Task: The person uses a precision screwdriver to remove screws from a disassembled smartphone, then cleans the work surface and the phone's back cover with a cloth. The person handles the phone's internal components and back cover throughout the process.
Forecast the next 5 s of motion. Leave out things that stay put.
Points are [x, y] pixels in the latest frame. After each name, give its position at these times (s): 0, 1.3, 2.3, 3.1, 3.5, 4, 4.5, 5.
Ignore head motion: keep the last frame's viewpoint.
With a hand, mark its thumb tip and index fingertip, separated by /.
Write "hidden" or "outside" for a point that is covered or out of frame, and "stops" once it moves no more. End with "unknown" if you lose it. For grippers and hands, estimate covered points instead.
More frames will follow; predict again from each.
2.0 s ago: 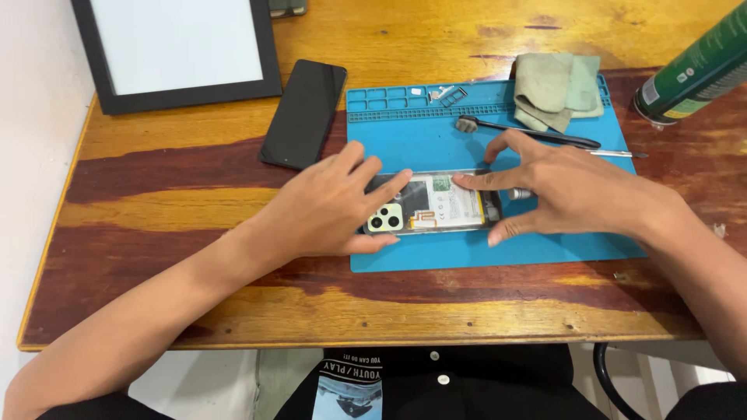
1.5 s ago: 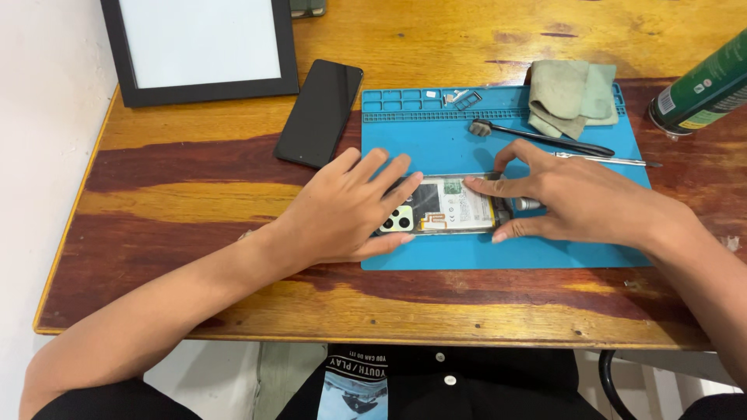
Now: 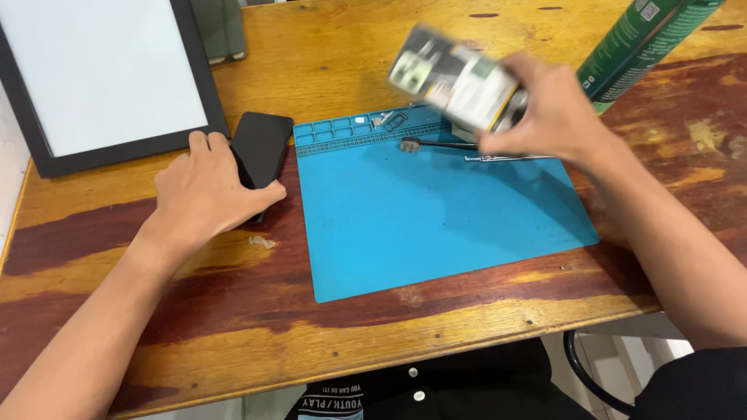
phone with pale green camera block in clear case: [458, 82] [489, 79] stops
grey-green cleaning cloth: [465, 131] [454, 84] [366, 204] [344, 195] [369, 199] [384, 133] [342, 134] [318, 140]
black toothbrush: [453, 145] [453, 145] [464, 145] [535, 82] [537, 99] stops
silver glue tube: hidden hidden hidden [519, 119] [538, 134] stops
left hand: [279, 192]/[216, 151] [275, 185]/[228, 139] [367, 274]/[382, 225] [334, 208]/[331, 192] [352, 236]/[343, 225] [357, 298]/[348, 272] [335, 279]/[330, 270] [344, 283]/[334, 271]
right hand: [480, 141]/[497, 71] [469, 94]/[478, 88] [487, 164]/[472, 133] [534, 136]/[528, 111] [433, 256]/[413, 123] [445, 162]/[437, 97] [379, 150]/[377, 120] [356, 166]/[337, 113]

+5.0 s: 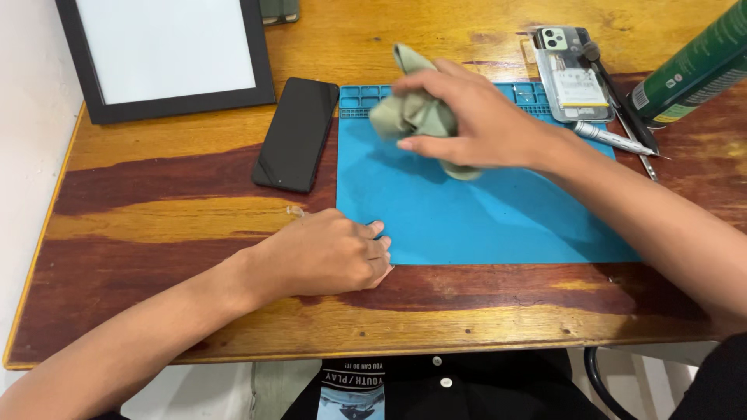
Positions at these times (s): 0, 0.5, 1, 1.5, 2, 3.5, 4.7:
grey-green cleaning cloth: [418, 114] [422, 217] [392, 202] [363, 153] [410, 266] [497, 226] [626, 236]
left hand: [384, 266]/[373, 253] [389, 284]/[364, 264] [345, 170]/[353, 144] [326, 140]/[347, 129] [360, 189]/[355, 141] [403, 250]/[397, 152] [399, 257]/[392, 151]
right hand: [412, 149]/[400, 93] [422, 235]/[402, 223] [421, 228]/[385, 195] [385, 165]/[360, 135] [443, 269]/[368, 241] [488, 237]/[466, 230] [610, 223]/[605, 216]

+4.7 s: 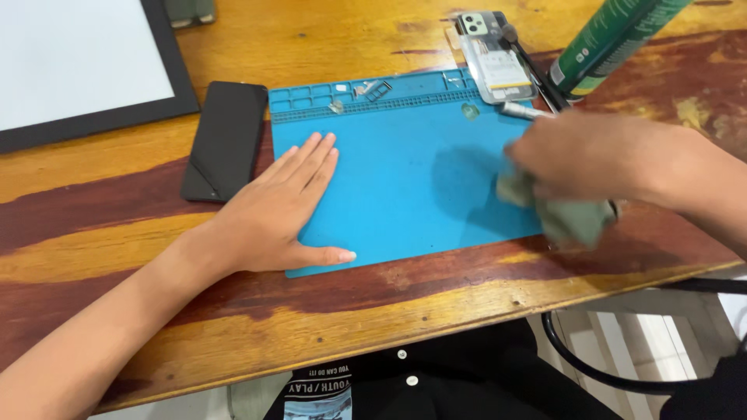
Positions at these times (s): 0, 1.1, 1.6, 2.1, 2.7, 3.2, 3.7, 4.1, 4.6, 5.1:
black smartphone body: [225, 141] [230, 137] [229, 148] [272, 195] [355, 156] [374, 161] [354, 178] [336, 179] [319, 175] [298, 169]
phone back cover, black with grey inside: hidden hidden hidden [307, 183] [368, 160] [381, 168] [388, 163] [364, 174] [357, 170] [383, 144]
grey-green cleaning cloth: [560, 210] [407, 74] [357, 107] [384, 100] stops
left hand: [349, 259]/[329, 151] [265, 176]/[193, 118] [248, 170]/[212, 159] [345, 241]/[334, 153] [322, 177]/[322, 143] [335, 198]/[342, 176] [363, 228]/[376, 180] [358, 233]/[367, 177] [337, 221]/[352, 166] [289, 204]/[349, 160]
right hand: [548, 199]/[543, 193] [414, 66]/[395, 42] [403, 178]/[363, 111] [365, 258]/[355, 143] [405, 182]/[413, 121] [408, 160]/[434, 118] [381, 197]/[424, 93] [369, 250]/[365, 151] [385, 230]/[376, 142] [407, 167]/[398, 144]

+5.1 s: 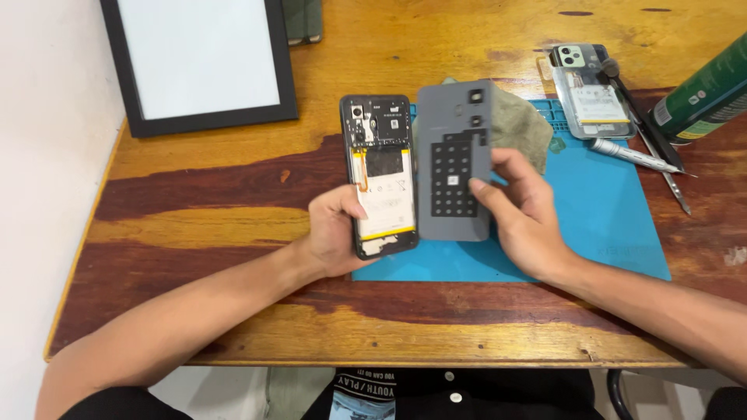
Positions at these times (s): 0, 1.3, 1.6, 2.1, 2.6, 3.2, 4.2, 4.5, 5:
black smartphone body: [379, 176] [406, 185] [421, 215] stops
phone back cover, black with grey inside: [454, 161] [496, 111] [441, 177] [378, 170] [371, 176] [370, 190] [384, 201] [386, 203] [381, 207]
grey-green cleaning cloth: [514, 123] [514, 123] [514, 123] [440, 122] [501, 36] [515, 75] stops
black toothbrush: [642, 114] [642, 114] [642, 114] [642, 114] [633, 121] [627, 125] [487, 144] [483, 146] [495, 153]
left hand: [361, 207]/[419, 173] [411, 194]/[388, 156] [395, 184]/[374, 196] [372, 161]/[387, 166] [370, 172]/[404, 164] [347, 150]/[407, 176] [342, 148]/[419, 167] [340, 149]/[421, 173] [334, 153]/[424, 176]
right hand: [474, 185]/[468, 162] [533, 113]/[535, 86] [469, 169]/[457, 137] [448, 128]/[439, 97] [534, 22]/[547, 0] [604, 96]/[613, 75] [456, 157]/[442, 130] [464, 158]/[442, 138] [462, 166]/[448, 154]

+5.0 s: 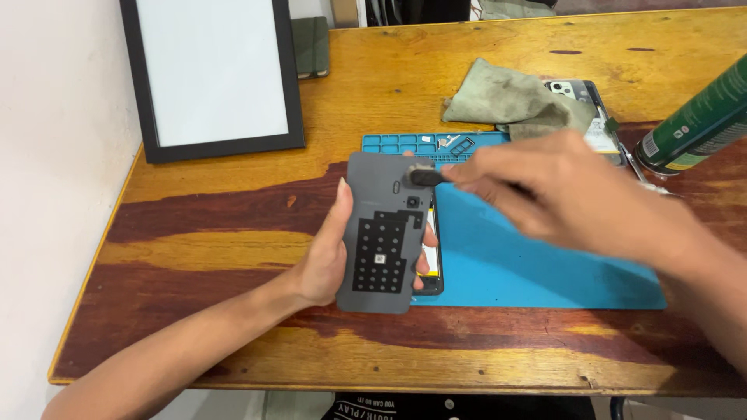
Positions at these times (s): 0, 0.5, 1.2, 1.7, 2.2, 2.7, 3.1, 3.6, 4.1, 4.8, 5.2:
phone back cover, black with grey inside: [384, 232] [386, 233] [384, 227] [380, 221] [366, 211] [362, 203] [380, 222] [389, 235] [391, 236] [376, 177] [422, 147]
black toothbrush: [496, 181] [485, 190] [476, 207] [463, 241] [450, 230] [430, 236] [466, 193] [490, 187] [493, 192] [468, 220] [526, 109]
left hand: [339, 180]/[426, 201] [338, 178]/[423, 195] [338, 175]/[419, 189] [332, 169]/[416, 192] [314, 160]/[399, 167] [309, 163]/[386, 169] [330, 179]/[397, 154] [344, 186]/[422, 188] [359, 194]/[429, 198] [323, 158]/[355, 130] [345, 161]/[378, 171]
right hand: [464, 195]/[449, 183] [464, 213]/[468, 199] [453, 212]/[467, 202] [444, 242]/[428, 226] [435, 245]/[435, 233] [419, 250]/[435, 240] [448, 210]/[469, 197] [467, 201]/[492, 189] [460, 205]/[484, 200] [443, 267]/[458, 226] [486, 132]/[492, 137]

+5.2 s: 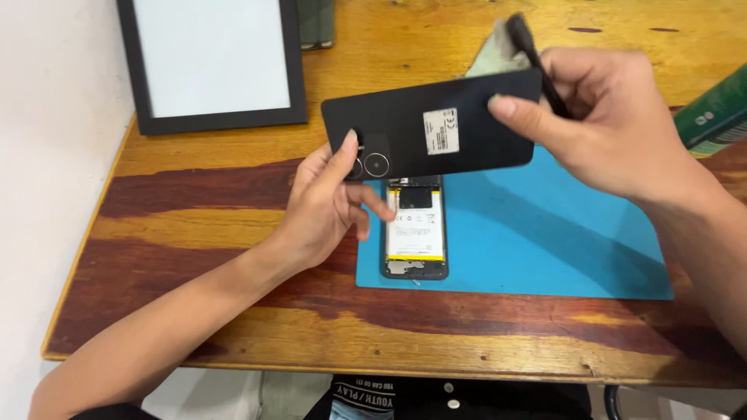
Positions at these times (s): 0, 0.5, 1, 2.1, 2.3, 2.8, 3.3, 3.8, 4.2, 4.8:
phone back cover, black with grey inside: [430, 125] [457, 118] [423, 179] [399, 146] [408, 150] [419, 161] [424, 169] [417, 164] stops
black toothbrush: [545, 84] [576, 58] [510, 113] [494, 117] [464, 176] [450, 136] [455, 124] [550, 92] [556, 139] [556, 139]
left hand: [348, 138]/[382, 150] [373, 158]/[397, 171] [355, 155]/[413, 173] [397, 199]/[410, 158] [401, 203]/[416, 161] [414, 219]/[426, 159] [419, 223]/[432, 167] [407, 197]/[411, 164] [397, 180]/[398, 164] [400, 184]/[404, 165]
right hand: [499, 110]/[505, 116] [536, 59]/[538, 80] [480, 132]/[482, 132] [483, 137]/[480, 127] [469, 189]/[462, 177] [460, 153]/[465, 144] [464, 148]/[463, 135] [564, 102]/[566, 94] [603, 105]/[606, 104] [656, 119]/[650, 125]

